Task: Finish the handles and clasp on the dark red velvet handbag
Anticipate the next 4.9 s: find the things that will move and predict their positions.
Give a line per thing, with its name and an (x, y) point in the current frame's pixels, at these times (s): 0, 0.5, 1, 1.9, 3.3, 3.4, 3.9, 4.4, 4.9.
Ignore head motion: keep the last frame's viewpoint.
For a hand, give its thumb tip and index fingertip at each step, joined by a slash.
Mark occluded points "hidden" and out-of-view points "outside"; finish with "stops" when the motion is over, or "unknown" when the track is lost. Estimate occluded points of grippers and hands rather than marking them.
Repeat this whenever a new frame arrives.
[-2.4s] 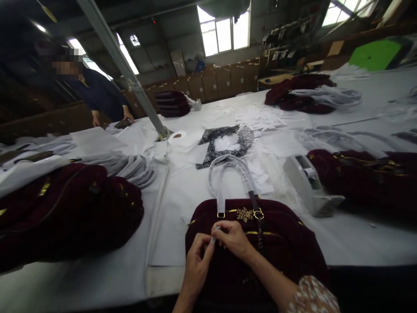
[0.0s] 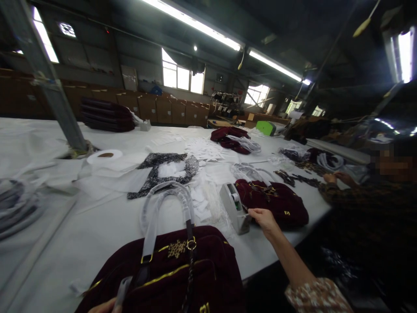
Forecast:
dark red velvet handbag with wrapped handles: hidden hidden (169, 286) (186, 275) (172, 276) (178, 287) (187, 279) (186, 282) (185, 279)
small piece of clear tape: (247, 214) (249, 226) (252, 239) (122, 297) hidden hidden hidden hidden hidden
right hand: (248, 210)/(247, 212) (250, 222)/(248, 227) (253, 241)/(253, 245) (119, 310)/outside (130, 301)/(125, 303) (130, 296)/(126, 304) (130, 294)/(132, 304) (130, 295)/(131, 304) (128, 300)/(128, 307)

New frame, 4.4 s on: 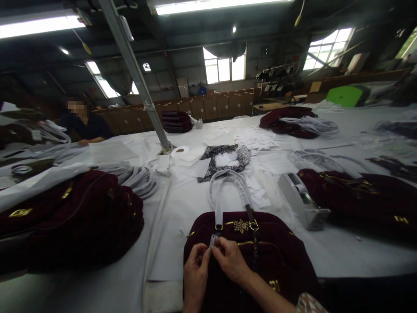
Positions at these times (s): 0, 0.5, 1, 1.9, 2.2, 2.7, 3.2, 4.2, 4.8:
left hand: (209, 249)/(206, 247) (209, 252)/(212, 254) (208, 250)/(209, 254) (210, 251)/(213, 256) (210, 249)/(206, 243) (213, 260)/(216, 250) (213, 253)/(205, 244) (208, 248)/(200, 238) (209, 250)/(201, 240)
right hand: (213, 246)/(215, 253) (213, 249)/(213, 254) (231, 230)/(224, 228) (214, 248)/(215, 252) (215, 247)/(215, 252) (217, 244)/(218, 244) (216, 244)/(218, 244) (290, 247)/(285, 235) (298, 260)/(296, 246)

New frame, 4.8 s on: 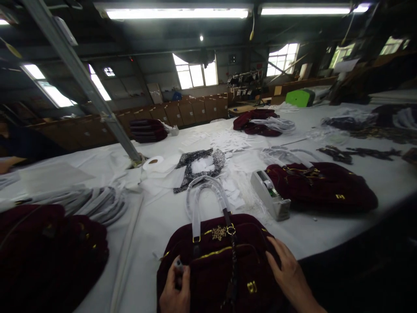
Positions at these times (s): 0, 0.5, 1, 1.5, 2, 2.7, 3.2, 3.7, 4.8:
dark red velvet handbag with wrapped handles: (220, 263) (221, 265) (216, 247) (214, 240) (212, 228) (210, 205) (214, 212) (222, 267) hidden
left hand: (186, 268)/(177, 259) (174, 266)/(174, 257) (184, 186)/(181, 183) (200, 194)/(197, 193) (177, 184)/(176, 187) (198, 178)/(195, 175) (202, 156)/(198, 160) (200, 102)/(205, 132) unknown
right hand: (270, 254)/(269, 240) (246, 234)/(244, 223) (219, 192)/(216, 193) (208, 188)/(209, 187) (223, 201)/(222, 200) (220, 169)/(218, 174) (225, 167)/(217, 161) (209, 146)/(193, 113) unknown

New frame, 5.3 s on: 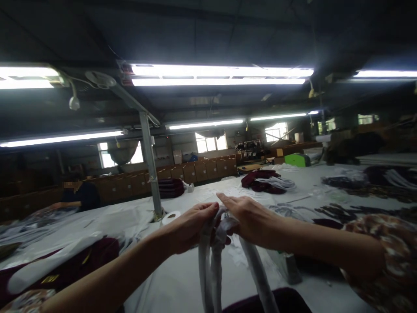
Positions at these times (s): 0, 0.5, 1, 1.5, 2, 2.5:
dark red velvet handbag with wrapped handles: (261, 304) outside (234, 297) (231, 295) (229, 296) outside
left hand: (221, 203)/(231, 213) (231, 207)/(238, 219) (216, 200)/(225, 231) (217, 206)/(211, 217) (213, 211)/(209, 217) (215, 221)/(213, 228)
right hand: (226, 228)/(214, 196) (227, 213)/(220, 210) (227, 210)/(210, 186) (213, 214)/(212, 199) (227, 236)/(225, 222) (256, 302)/(254, 282)

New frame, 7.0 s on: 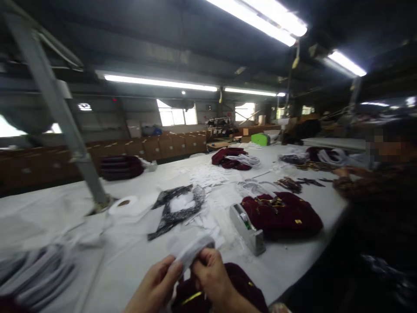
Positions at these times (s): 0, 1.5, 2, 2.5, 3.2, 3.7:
dark red velvet handbag with wrapped handles: (222, 294) (244, 273) (245, 281) (246, 289) (207, 301) outside
white wrapping paper strip: (186, 255) (187, 251) (185, 254) (183, 258) (184, 260) (175, 260)
right hand: (185, 261)/(188, 277) (188, 254)/(181, 261) unknown

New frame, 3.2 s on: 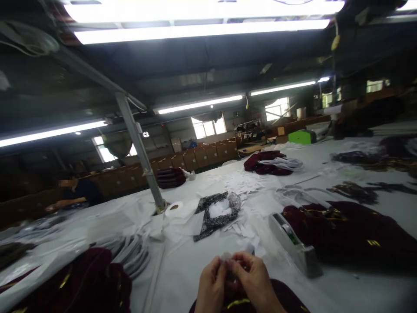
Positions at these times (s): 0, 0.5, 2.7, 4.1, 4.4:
dark red velvet handbag with wrapped handles: (251, 302) (240, 309) (266, 279) (227, 280) (227, 289)
white wrapping paper strip: (227, 259) (219, 257) (220, 227) (213, 204) (208, 207)
left hand: (229, 259)/(230, 268) (218, 254)/(219, 259) (223, 224)/(220, 229) (211, 194)/(210, 199) (203, 192)/(203, 199)
right hand: (230, 258)/(229, 261) (225, 257)/(228, 266) (224, 230)/(220, 227) (219, 225)/(212, 219) (225, 231)/(223, 213)

